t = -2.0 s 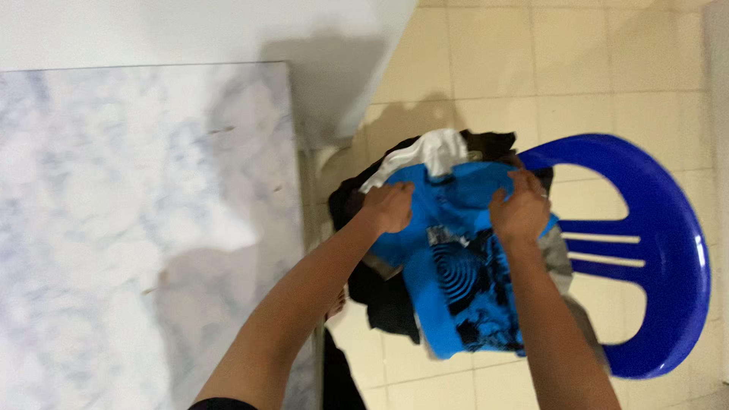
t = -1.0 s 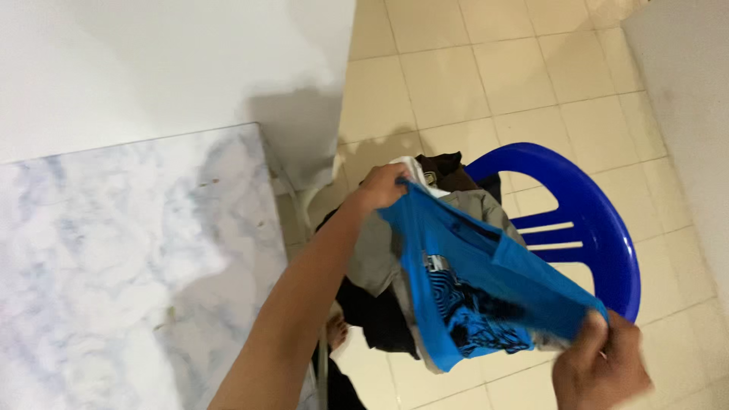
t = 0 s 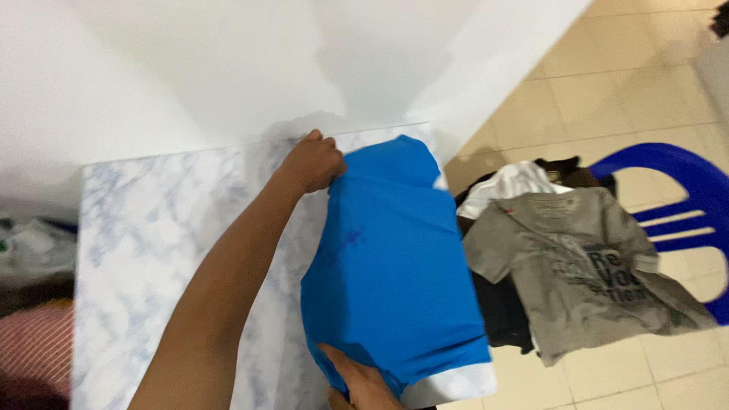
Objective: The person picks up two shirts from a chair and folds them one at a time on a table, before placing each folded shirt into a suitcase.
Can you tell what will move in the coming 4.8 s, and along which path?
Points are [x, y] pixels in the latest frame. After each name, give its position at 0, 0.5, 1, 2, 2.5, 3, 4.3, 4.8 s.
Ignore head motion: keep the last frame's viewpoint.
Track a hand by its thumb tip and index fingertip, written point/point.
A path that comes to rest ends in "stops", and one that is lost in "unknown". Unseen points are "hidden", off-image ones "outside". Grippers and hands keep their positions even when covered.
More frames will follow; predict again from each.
blue t-shirt with black print: [393, 268] [337, 270] [315, 265] [281, 268] [281, 257] [273, 257] [283, 263] [285, 268]
left hand: [329, 178]/[327, 183] [232, 204]/[230, 212] [237, 238]/[208, 185] [194, 318]/[169, 295] [197, 319]/[164, 296] [198, 334]/[176, 312] outside outside
right hand: [337, 391]/[326, 346] [244, 404]/[228, 381] [218, 409]/[204, 374] [377, 280]/[381, 268] [384, 263]/[398, 225] [422, 274]/[440, 267] [443, 326]/[466, 316] [447, 336]/[472, 319]

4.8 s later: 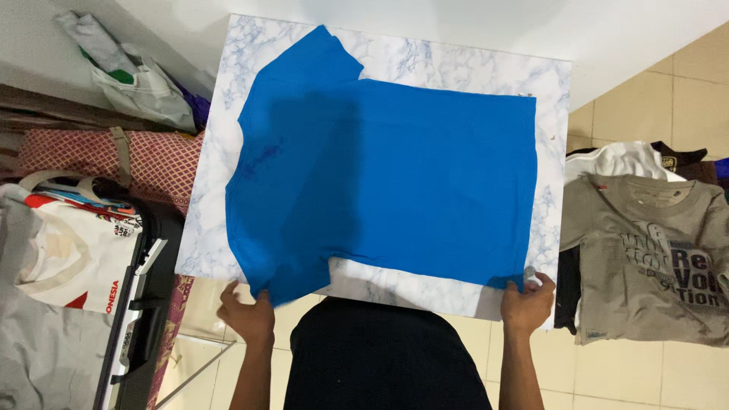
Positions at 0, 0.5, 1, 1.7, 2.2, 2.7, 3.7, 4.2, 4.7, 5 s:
blue t-shirt with black print: [382, 177] [374, 182] [373, 186] [361, 184] [364, 188] [362, 185] [371, 189] [365, 173] [365, 165] [367, 163]
left hand: [267, 290]/[238, 280] [304, 249]/[283, 228] [304, 245]/[281, 218] [285, 221]/[267, 193] [294, 221]/[284, 192] [290, 224]/[277, 195] [253, 273]/[254, 273] [233, 196]/[238, 183] [250, 164]/[251, 151] [253, 163]/[227, 142]
right hand: [510, 285]/[539, 276] [454, 237]/[478, 215] [427, 226]/[449, 200] [464, 224]/[485, 203] [461, 232]/[483, 212] [456, 235]/[482, 217] [503, 285]/[514, 291] [525, 242]/[527, 240] [517, 224]/[522, 223] [523, 219]/[525, 217]

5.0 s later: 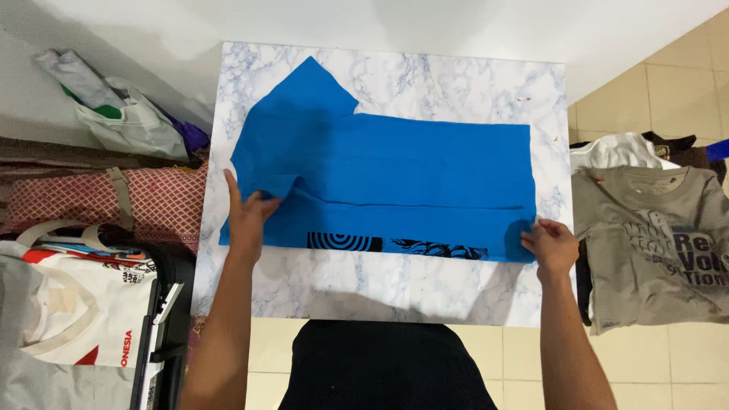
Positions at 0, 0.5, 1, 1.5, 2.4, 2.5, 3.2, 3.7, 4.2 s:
blue t-shirt with black print: [377, 186] [380, 184] [379, 200] [372, 200] [366, 196] stops
left hand: [261, 198]/[229, 177] [248, 238]/[225, 232] [242, 247]/[223, 226] [273, 206]/[276, 199] [255, 191]/[244, 175] [265, 213]/[265, 205] [287, 232]/[264, 194] [299, 185]/[305, 168] [295, 182]/[294, 176]
right hand: [536, 227]/[537, 224] [526, 260]/[539, 262] [531, 273]/[549, 267] [328, 215]/[325, 194] [336, 205]/[344, 185] [366, 210]/[374, 191] [499, 256]/[511, 223] [507, 238]/[511, 228] [507, 239]/[512, 234]

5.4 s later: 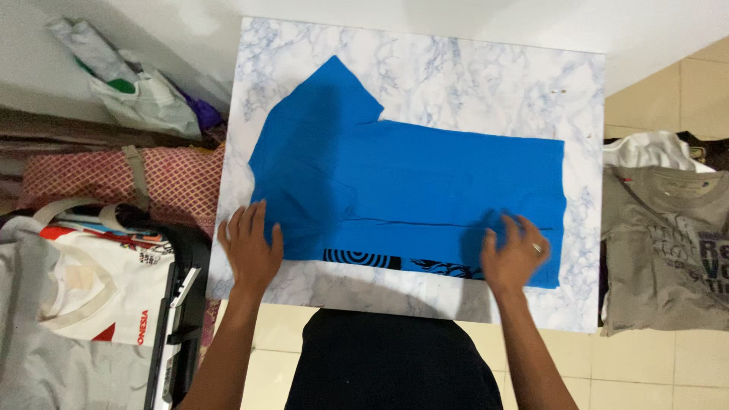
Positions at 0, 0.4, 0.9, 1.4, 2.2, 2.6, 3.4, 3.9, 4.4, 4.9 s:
blue t-shirt with black print: [402, 197] [415, 192] [407, 192] [403, 187] [399, 191] [400, 190] [403, 186] [412, 188] [416, 187] [406, 193]
left hand: [277, 225]/[261, 201] [285, 173]/[275, 161] [297, 165]/[297, 159] [295, 172]/[293, 156] [275, 221]/[277, 204] [279, 227]/[271, 198] [308, 233]/[296, 199] [316, 235]/[300, 203] [319, 177]/[318, 161] [355, 86]/[373, 70]
right hand: [488, 233]/[505, 216] [357, 192]/[364, 180] [355, 193]/[358, 182] [353, 191]/[357, 180] [341, 235]/[345, 224] [342, 235]/[349, 217] [455, 239]/[478, 217] [524, 241]/[549, 223] [544, 222]/[562, 205] [538, 149]/[534, 129]

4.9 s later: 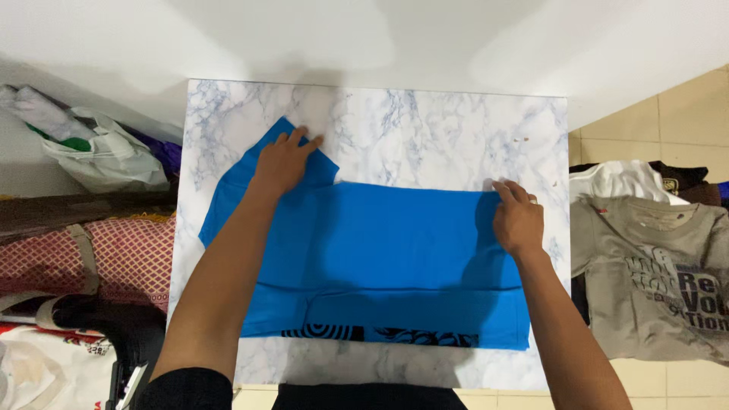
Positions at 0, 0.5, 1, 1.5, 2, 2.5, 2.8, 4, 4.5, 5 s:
blue t-shirt with black print: [364, 262] [372, 255] [361, 280] [363, 293] [363, 295] [363, 295] [360, 292] [357, 299] [348, 302] [354, 302]
left hand: [301, 155]/[319, 136] [284, 157]/[280, 146] [262, 235]/[248, 232] [261, 276]/[244, 274] [269, 307]/[252, 301] [271, 310]/[252, 305] [234, 306]/[222, 305] [220, 302]/[227, 290] [219, 314]/[221, 311] [229, 306]/[236, 297]
right hand: [504, 207]/[498, 184] [504, 203]/[505, 195] [512, 240]/[511, 230] [508, 275]/[511, 263] [502, 292]/[505, 280] [495, 308]/[500, 295] [507, 287]/[518, 270] [272, 334]/[275, 311] [281, 305]/[281, 302] [289, 282]/[294, 278]

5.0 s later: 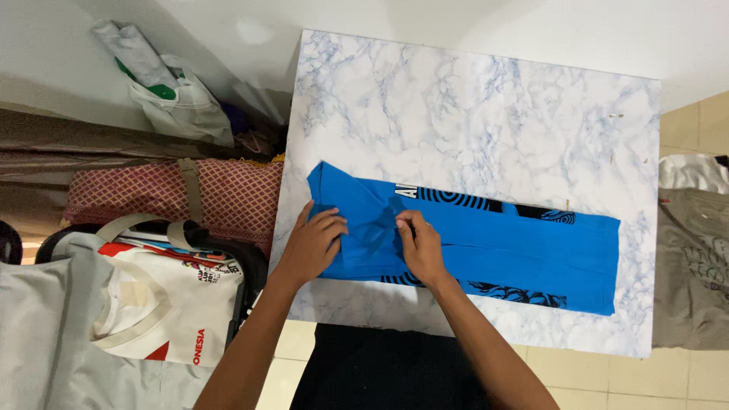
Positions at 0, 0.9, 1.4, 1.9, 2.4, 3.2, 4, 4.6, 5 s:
blue t-shirt with black print: [460, 243] [458, 242] [458, 242] [457, 242] [455, 240] [448, 234] [468, 243] [480, 247] [473, 248]
left hand: [337, 241]/[345, 233] [331, 205]/[331, 212] [319, 190]/[303, 191] [320, 185]/[305, 178] [340, 210]/[340, 194] [368, 228]/[360, 192] [383, 248]/[377, 213] [517, 241]/[535, 220] [562, 224]/[582, 209]
right hand: [399, 222]/[399, 220] [378, 217]/[400, 185] [393, 206]/[403, 194] [399, 202]/[408, 190] [394, 199]/[402, 186] [445, 229]/[471, 203] [558, 234]/[577, 214] [585, 274]/[615, 265] [577, 278]/[598, 272]

